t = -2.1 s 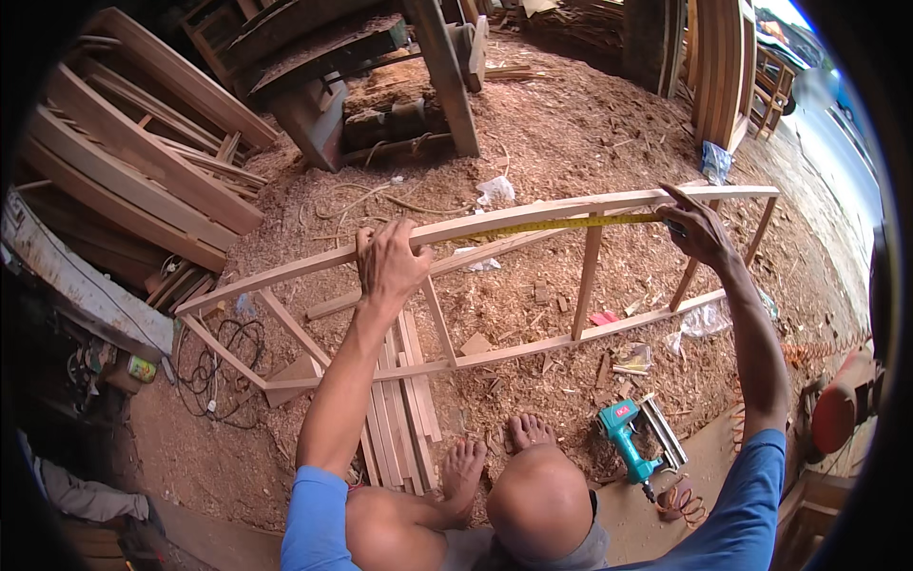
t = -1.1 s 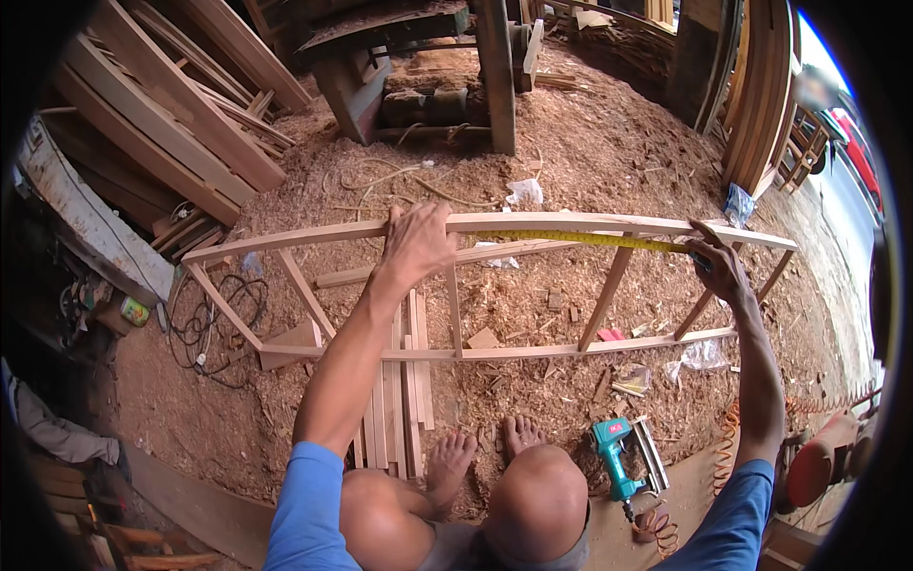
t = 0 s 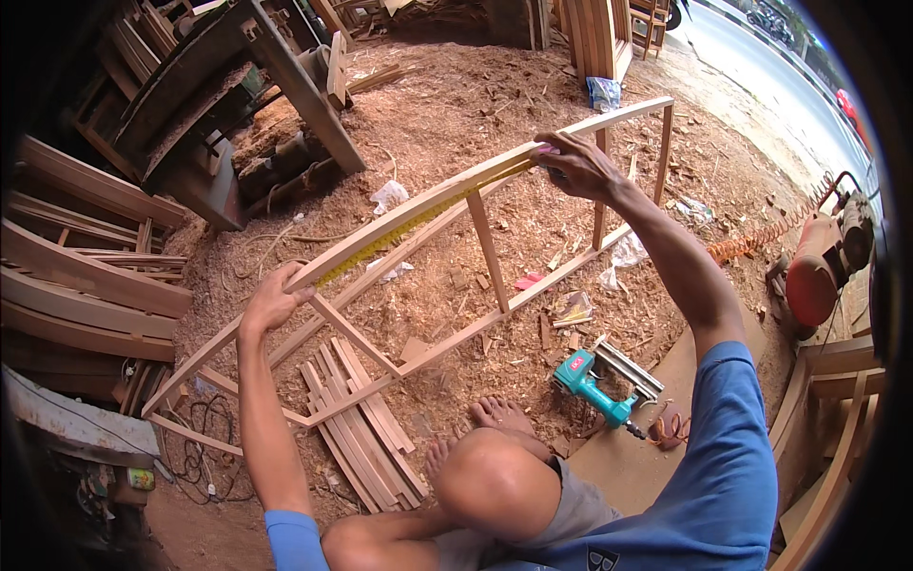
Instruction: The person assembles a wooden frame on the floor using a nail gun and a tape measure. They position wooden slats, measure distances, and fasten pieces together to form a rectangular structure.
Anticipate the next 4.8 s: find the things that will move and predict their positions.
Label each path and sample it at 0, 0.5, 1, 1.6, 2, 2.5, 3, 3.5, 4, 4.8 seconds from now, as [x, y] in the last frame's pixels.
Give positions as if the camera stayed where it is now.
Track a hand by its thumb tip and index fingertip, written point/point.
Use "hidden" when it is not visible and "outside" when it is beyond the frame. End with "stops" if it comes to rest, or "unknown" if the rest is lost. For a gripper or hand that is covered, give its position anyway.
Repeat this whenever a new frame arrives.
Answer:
ladder-like wooden frame: [428, 271] [429, 270] [426, 268] [423, 271] [423, 270] [421, 270] [422, 274] [422, 271] [385, 299] [372, 318]
pink tape measure with yellow blade: [552, 163] [549, 164] [549, 162] [549, 163] [550, 162] [552, 166] [556, 167] [554, 165] [586, 211] [508, 389]
right hand: [547, 167]/[529, 159] [545, 169]/[529, 162] [545, 170]/[529, 162] [547, 169]/[532, 161] [550, 172]/[534, 166] [550, 176]/[534, 166] [557, 170]/[538, 165] [550, 175]/[533, 165] [583, 211]/[571, 205] [531, 402]/[519, 390]

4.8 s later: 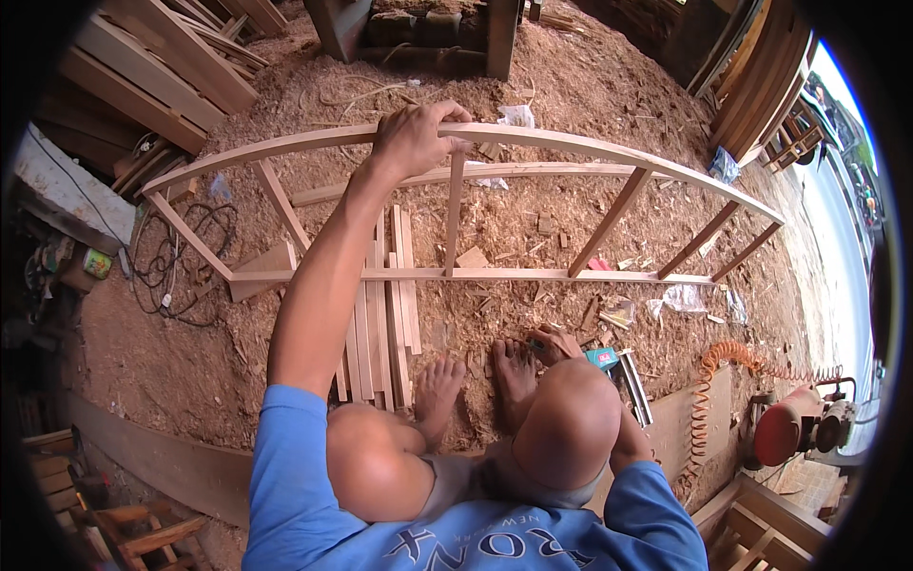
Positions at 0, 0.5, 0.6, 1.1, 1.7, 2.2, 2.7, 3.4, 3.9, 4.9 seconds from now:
ladder-like wooden frame: [492, 207] [500, 207] [498, 205] [487, 225] [483, 232] [474, 233] [475, 236] [479, 234] [483, 222] [473, 216]
teal pneumatic nail gun: [613, 371] [613, 371] [617, 376] [637, 392] [674, 187] [546, 132] [549, 130] [552, 122] [619, 295] [647, 349]
left hand: [471, 150]/[462, 127] [468, 152]/[464, 125] [466, 152]/[466, 118] [466, 176]/[468, 123] [483, 215]/[425, 185] [475, 215]/[432, 184] [473, 216]/[434, 185] [469, 216]/[432, 188] [401, 178]/[395, 148] [346, 177]/[339, 146]
right hand: [542, 368]/[538, 352] [579, 357]/[593, 340] [580, 369]/[599, 351] [594, 382]/[608, 370] [673, 219]/[677, 195] [554, 151]/[566, 145] [556, 150]/[562, 148] [559, 145]/[568, 144] [623, 309]/[624, 300] [614, 240]/[635, 199]

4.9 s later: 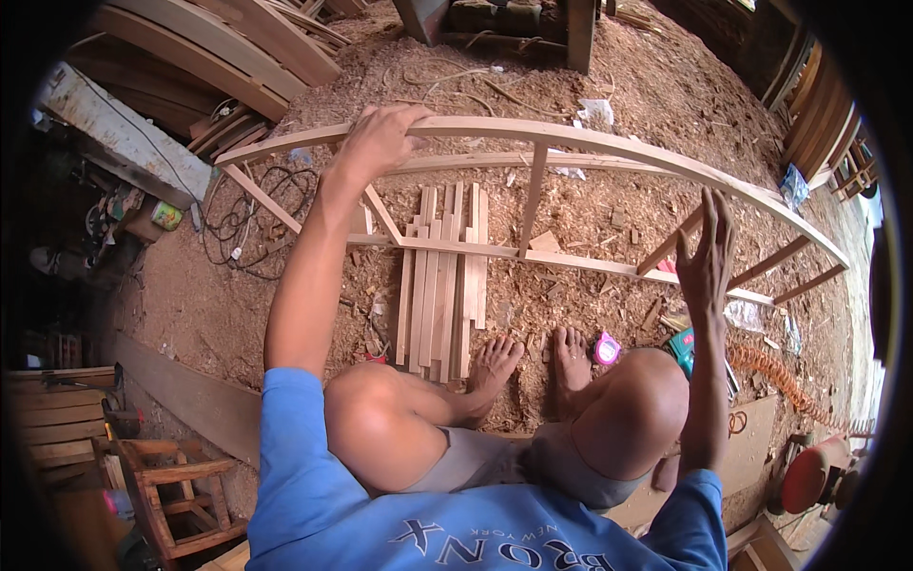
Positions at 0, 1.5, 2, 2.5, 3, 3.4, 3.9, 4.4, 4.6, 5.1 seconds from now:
ladder-like wooden frame: [549, 196] [613, 188] [622, 185] [674, 200] [624, 175] [605, 186] [606, 178] [607, 178] [610, 176] [625, 177]
pink tape measure with yellow blade: [606, 348] [606, 348] [608, 332] [548, 96] [488, 112] [658, 163] [753, 291] [698, 272] [695, 271] [683, 263]
left hand: [430, 146]/[425, 117] [426, 125]/[418, 87] [469, 142]/[461, 101] [487, 107]/[494, 109] [484, 110]/[489, 105] [505, 105]/[500, 117] [509, 131]/[501, 121] [497, 129]/[492, 94] [496, 132]/[499, 95] [491, 135]/[495, 93]
right hand: [681, 238]/[703, 196] [603, 370]/[614, 343] [597, 349]/[607, 330] [554, 126]/[552, 115] [494, 117]/[499, 103] [654, 170]/[646, 147] [753, 295]/[747, 278] [695, 283]/[689, 266] [693, 281]/[686, 264] [680, 269]/[674, 260]

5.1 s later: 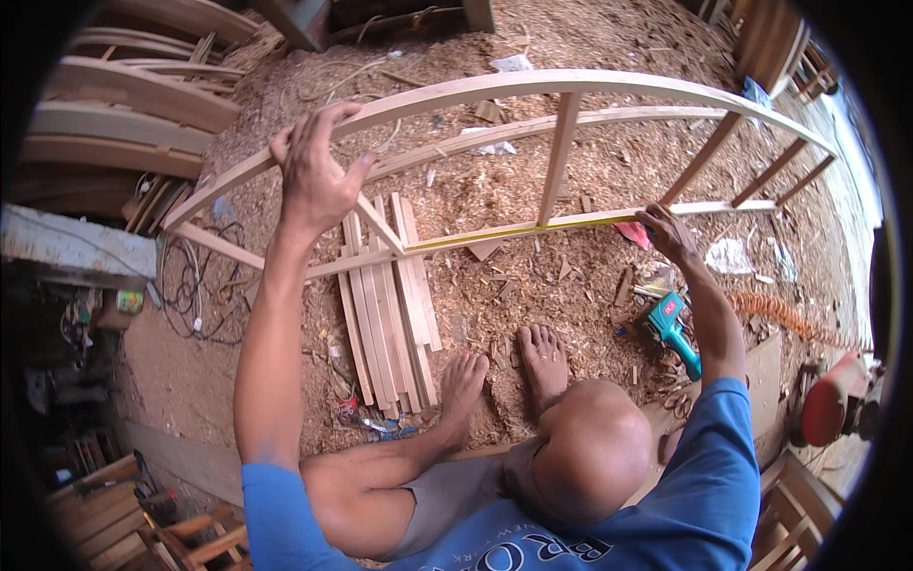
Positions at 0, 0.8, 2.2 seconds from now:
left hand: [369, 158]/[356, 107] [353, 162]/[342, 111] [321, 146]/[325, 109]
right hand: [647, 226]/[638, 218] [622, 231]/[626, 223] [653, 212]/[645, 202]

